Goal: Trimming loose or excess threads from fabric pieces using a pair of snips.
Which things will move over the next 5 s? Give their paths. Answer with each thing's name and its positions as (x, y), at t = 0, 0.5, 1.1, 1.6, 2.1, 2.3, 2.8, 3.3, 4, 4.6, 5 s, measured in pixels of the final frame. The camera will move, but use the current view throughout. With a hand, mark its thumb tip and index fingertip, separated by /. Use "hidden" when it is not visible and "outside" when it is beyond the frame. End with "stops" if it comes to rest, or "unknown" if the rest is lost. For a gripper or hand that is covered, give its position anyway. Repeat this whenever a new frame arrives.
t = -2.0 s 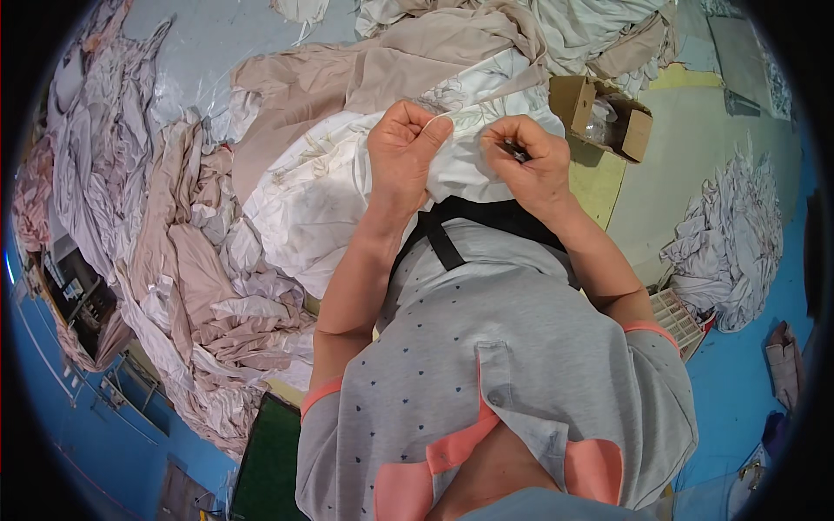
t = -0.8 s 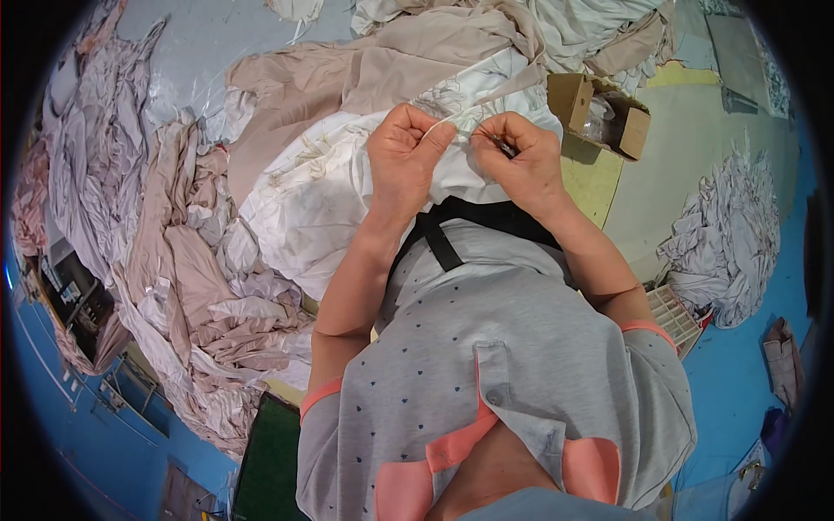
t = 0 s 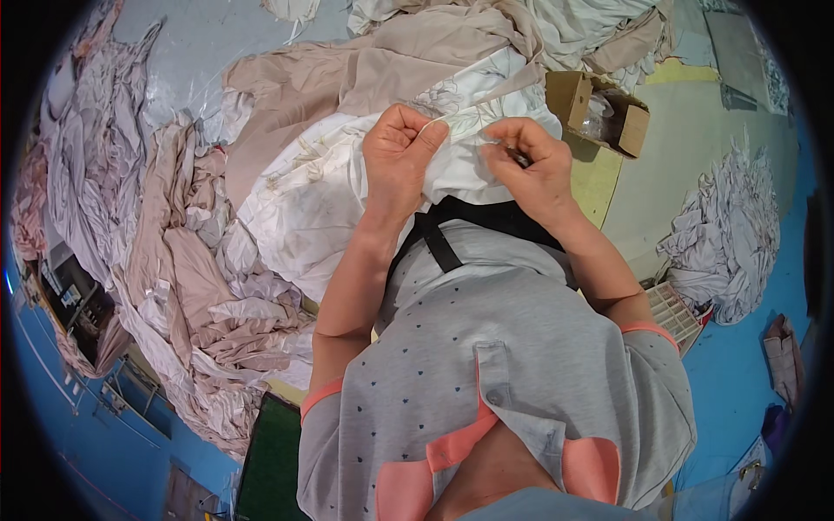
black thread snips: (513, 155) (475, 156) (590, 122) (492, 149) (499, 147) (525, 124) (519, 123) (548, 125) (514, 134) (517, 136) (538, 130)
right hand: (492, 148)/(495, 139) (482, 155)/(482, 140) (569, 110)/(571, 108) (483, 152)/(485, 131) (493, 144)/(498, 131) (513, 118)/(516, 107) (495, 120)/(496, 121) (528, 117)/(527, 107) (513, 144)/(516, 127) (514, 139)/(515, 128) (535, 135)/(533, 120)

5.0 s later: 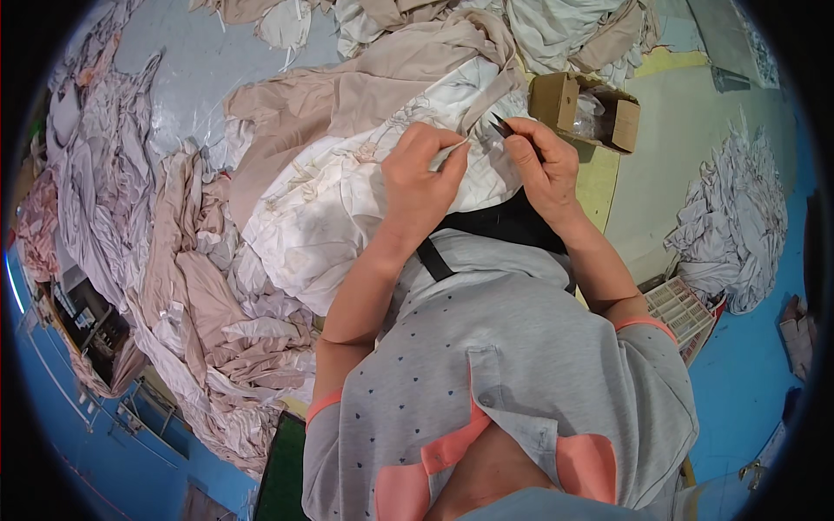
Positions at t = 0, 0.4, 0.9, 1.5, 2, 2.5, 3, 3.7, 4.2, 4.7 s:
black thread snips: (513, 134) (506, 150) (500, 146) (500, 142) (489, 156) (477, 155) (527, 147) (478, 165) (562, 139) (624, 129)
left hand: (463, 147)/(461, 142) (459, 163)/(468, 157) (464, 163)/(458, 165) (437, 146)/(433, 146) (446, 161)/(447, 157) (448, 162)/(454, 164) (449, 156)/(457, 156) (448, 155)/(450, 175) stops
right hand: (511, 139)/(508, 125) (507, 159)/(507, 145) (488, 155)/(492, 129) (483, 147)/(481, 138) (475, 164)/(475, 150) (469, 162)/(472, 149) (504, 150)/(507, 154) (466, 170)/(470, 164) (540, 140)/(542, 143) (603, 124)/(603, 114)

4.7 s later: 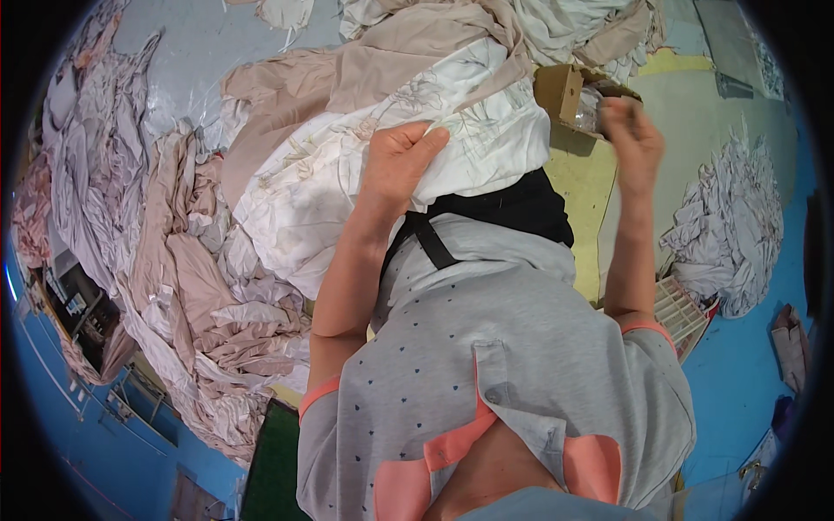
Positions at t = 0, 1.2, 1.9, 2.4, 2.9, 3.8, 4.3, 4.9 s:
black thread snips: (629, 120) (489, 190) (483, 150) (485, 149) (518, 125) (506, 168) (511, 88) (500, 65)
white embroidered fabric with beige panel: (370, 142) (367, 143) (368, 142) (369, 142) (360, 146) (376, 142) (377, 147) (346, 142)
left hand: (444, 133)/(447, 152) (449, 152)/(452, 144) (449, 146)/(440, 144) (444, 147)/(437, 146) (539, 232)/(549, 220) (371, 132)/(373, 141) (275, 217)/(278, 218) (378, 152)/(359, 134)
right hand: (608, 114)/(608, 105) (467, 187)/(467, 173) (480, 159)/(480, 137) (482, 154)/(482, 135) (526, 116)/(496, 124) (512, 156)/(506, 143) (499, 89)/(491, 70) (477, 63)/(483, 57)

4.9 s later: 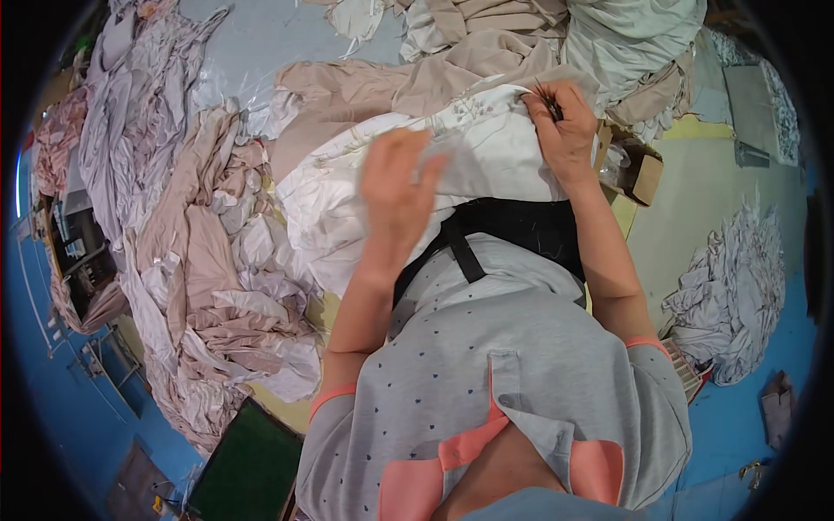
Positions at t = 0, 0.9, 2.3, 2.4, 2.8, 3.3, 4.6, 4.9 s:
black thread snips: (550, 104) (550, 105) (463, 143) (462, 143) (462, 144) (500, 197) (525, 157) (512, 199)
left hand: (434, 157)/(423, 135) (473, 144)/(472, 133) (418, 143)/(421, 150) (417, 143)/(419, 148) (420, 144)/(422, 149) (441, 198)/(440, 200) (385, 160)/(390, 163) (471, 197)/(476, 199)
right hand: (531, 99)/(537, 94) (531, 96)/(533, 94) (469, 154)/(466, 132) (470, 153)/(467, 132) (468, 152)/(466, 134) (471, 222)/(468, 168) (500, 160)/(498, 155) (487, 202)/(475, 179)

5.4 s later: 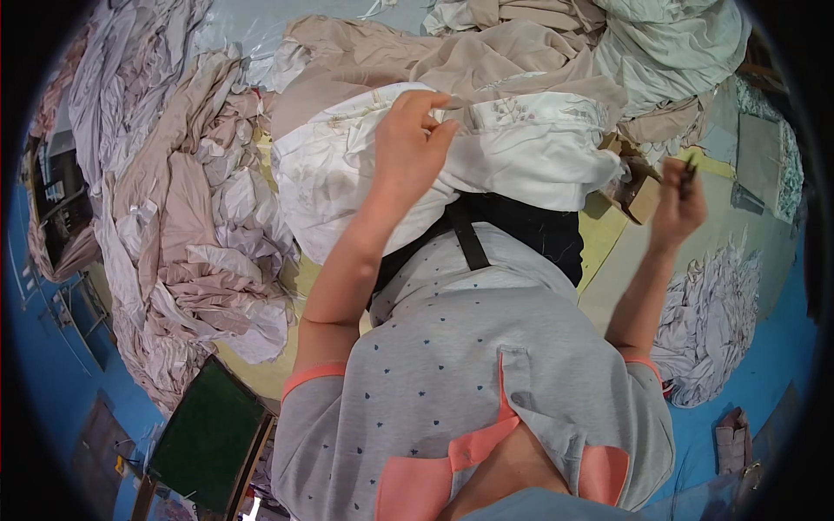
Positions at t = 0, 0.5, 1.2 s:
black thread snips: (687, 176) (702, 225) (595, 101)
white embroidered fabric with beige panel: (414, 122) (454, 115) (468, 126)
left hand: (457, 127)/(451, 110) (479, 135)/(474, 108) (411, 133)/(402, 136)
right hand: (669, 169)/(667, 163) (693, 213)/(710, 213) (576, 110)/(578, 96)

